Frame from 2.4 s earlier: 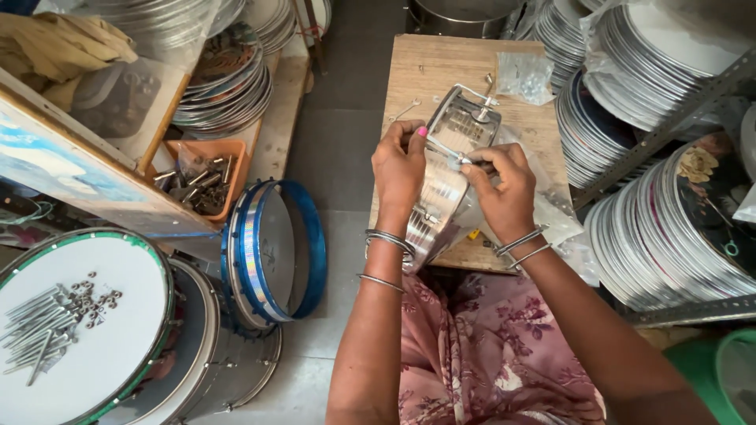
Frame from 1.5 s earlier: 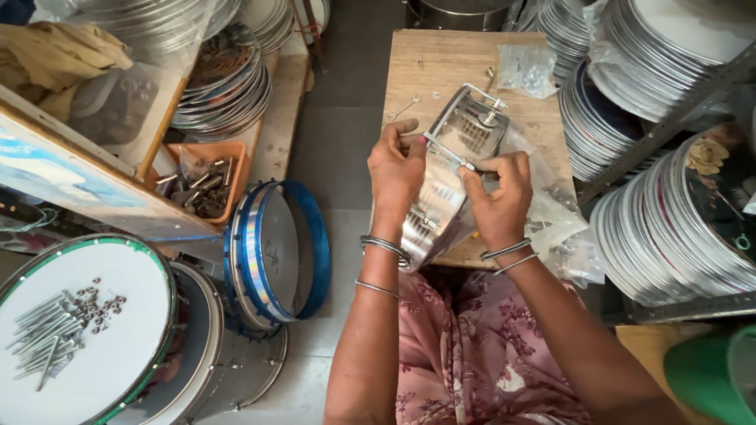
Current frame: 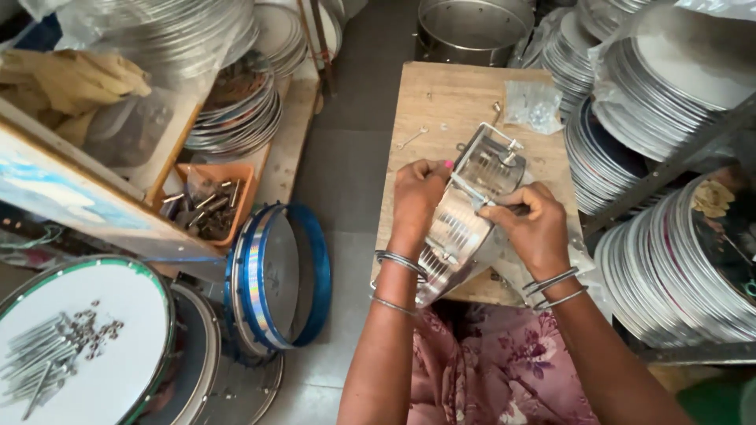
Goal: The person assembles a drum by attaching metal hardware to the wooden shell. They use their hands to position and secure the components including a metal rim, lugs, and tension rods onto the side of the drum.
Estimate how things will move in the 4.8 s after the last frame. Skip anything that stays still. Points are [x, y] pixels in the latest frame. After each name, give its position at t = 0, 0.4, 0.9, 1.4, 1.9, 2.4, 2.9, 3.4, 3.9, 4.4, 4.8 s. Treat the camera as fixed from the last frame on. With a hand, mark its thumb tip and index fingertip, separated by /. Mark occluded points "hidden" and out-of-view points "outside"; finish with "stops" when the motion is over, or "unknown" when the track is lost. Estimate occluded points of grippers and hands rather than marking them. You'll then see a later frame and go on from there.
shiny metal drum with rim: [463, 215] [473, 197] [476, 198] [481, 199] [480, 198] [473, 203] [466, 205] [465, 210] [467, 228] [483, 246] [512, 230]
hooked metal tension rod: [469, 189] [489, 160] [486, 160] [492, 163] [491, 164] [483, 168] [477, 165] [472, 181] [476, 207] [514, 168] [547, 204]
left hand: [449, 161]/[450, 173] [468, 142]/[461, 129] [473, 142]/[463, 139] [480, 142]/[469, 139] [478, 142]/[468, 139] [470, 146]/[462, 144] [463, 148]/[454, 144] [450, 156]/[438, 152] [474, 157]/[452, 168] [506, 232]/[494, 200] [515, 279]/[511, 238]
right hand: [484, 213]/[502, 207] [497, 173]/[513, 171] [501, 173]/[506, 168] [505, 175]/[511, 174] [504, 174]/[512, 169] [498, 182]/[503, 174] [495, 174]/[500, 168] [493, 188]/[494, 182] [502, 224]/[510, 208] [522, 249]/[482, 245] [557, 234]/[513, 230]

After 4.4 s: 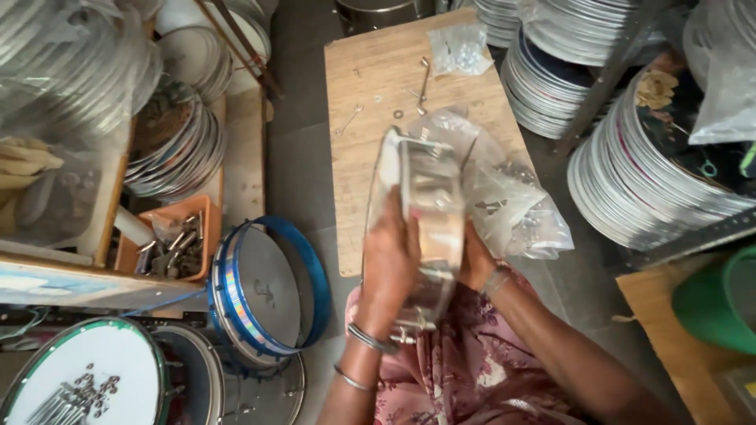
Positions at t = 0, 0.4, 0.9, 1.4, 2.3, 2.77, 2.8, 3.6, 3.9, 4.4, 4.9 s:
shiny metal drum with rim: [418, 227] [438, 204] [390, 197] [374, 189] [394, 178] [398, 178] [397, 179] [401, 204] [398, 205] [389, 205] [381, 202]
hooked metal tension rod: [425, 144] [463, 170] [381, 136] [351, 122] [384, 112] [393, 103] [392, 104] [404, 116] [401, 114] [388, 114] [376, 112]
hooked metal tension rod: hidden hidden hidden hidden hidden [514, 186] [513, 186] [398, 148] [394, 144] [382, 146] [370, 146]
large clear plastic bag of hardware: [502, 192] [502, 192] [502, 192] [478, 195] [487, 189] [455, 238] stops
left hand: [413, 214]/[397, 186] [432, 256]/[419, 218] [370, 217]/[351, 193] [347, 198]/[333, 178] [370, 190]/[359, 167] [372, 178]/[363, 157] [372, 178]/[363, 156] [383, 190]/[381, 170] [384, 178]/[364, 158] [361, 163]/[358, 162] [349, 168]/[340, 157]
right hand: [467, 216]/[431, 222] [493, 193]/[453, 200] [491, 173]/[469, 177] [516, 213]/[512, 210] [482, 216]/[483, 215] [518, 182]/[515, 185] [520, 180]/[517, 184] [407, 144]/[414, 139] [401, 138]/[406, 130] [383, 143]/[386, 134] [373, 140]/[378, 131]

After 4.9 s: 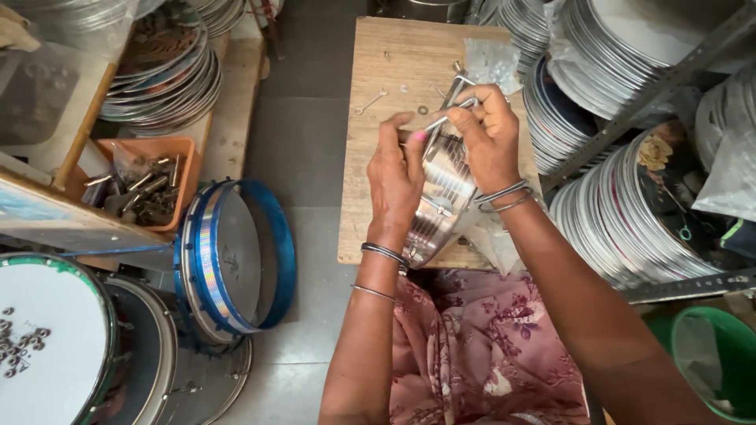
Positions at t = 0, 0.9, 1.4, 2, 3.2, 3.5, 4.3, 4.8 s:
hooked metal tension rod: [468, 81] [448, 78] [444, 78] [446, 77] [447, 81] [446, 77] [452, 82] [450, 81]
hooked metal tension rod: [446, 117] [427, 116] [422, 118] [424, 117] [424, 121] [429, 117] [436, 138] [435, 136]
left hand: [419, 134]/[409, 120] [402, 131]/[396, 119] [400, 139]/[383, 121] [400, 140]/[381, 120] [418, 146]/[389, 126] [416, 144]/[406, 141] [415, 140]/[405, 135] [420, 139]/[407, 136]
right hand: [451, 111]/[459, 104] [435, 108]/[443, 99] [430, 108]/[438, 99] [431, 107]/[438, 97] [432, 109]/[438, 99] [443, 102]/[447, 91] [492, 138]/[490, 132] [480, 125]/[479, 118]

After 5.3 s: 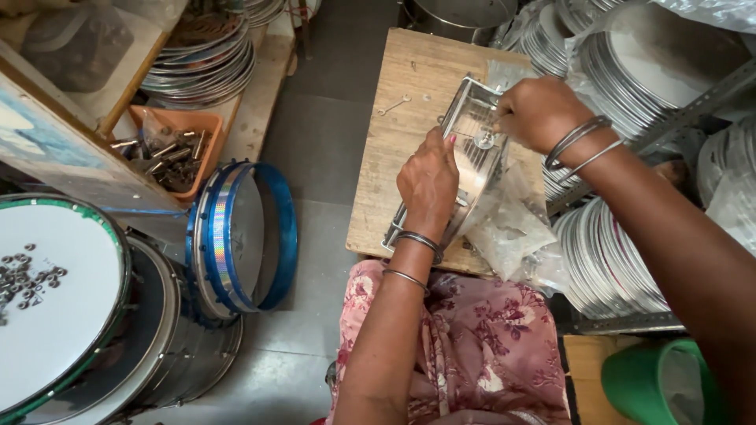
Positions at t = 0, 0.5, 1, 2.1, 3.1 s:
shiny metal drum with rim: [461, 168] [464, 165] [462, 167] [476, 174] [473, 166]
hooked metal tension rod: [484, 87] [488, 88] [490, 89] [512, 100] [499, 92]
left hand: [452, 139]/[440, 137] [454, 138]/[441, 135] [458, 141]/[447, 137] [469, 147]/[460, 136] [450, 135]/[448, 109]
right hand: [507, 120]/[502, 117] [508, 129]/[504, 121] [479, 133]/[510, 95] [480, 144]/[483, 135] [496, 152]/[498, 140]

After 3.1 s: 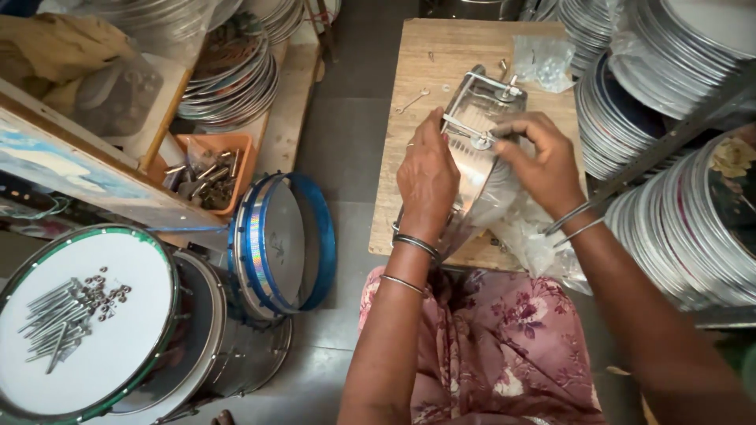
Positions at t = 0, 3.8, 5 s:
shiny metal drum with rim: [471, 165] [483, 126] [485, 152]
hooked metal tension rod: [491, 81] hidden [507, 75]
hooked metal tension rod: [465, 128] hidden [485, 124]
left hand: [443, 134]/[437, 107] [463, 129]/[454, 114] [465, 127]/[455, 107]

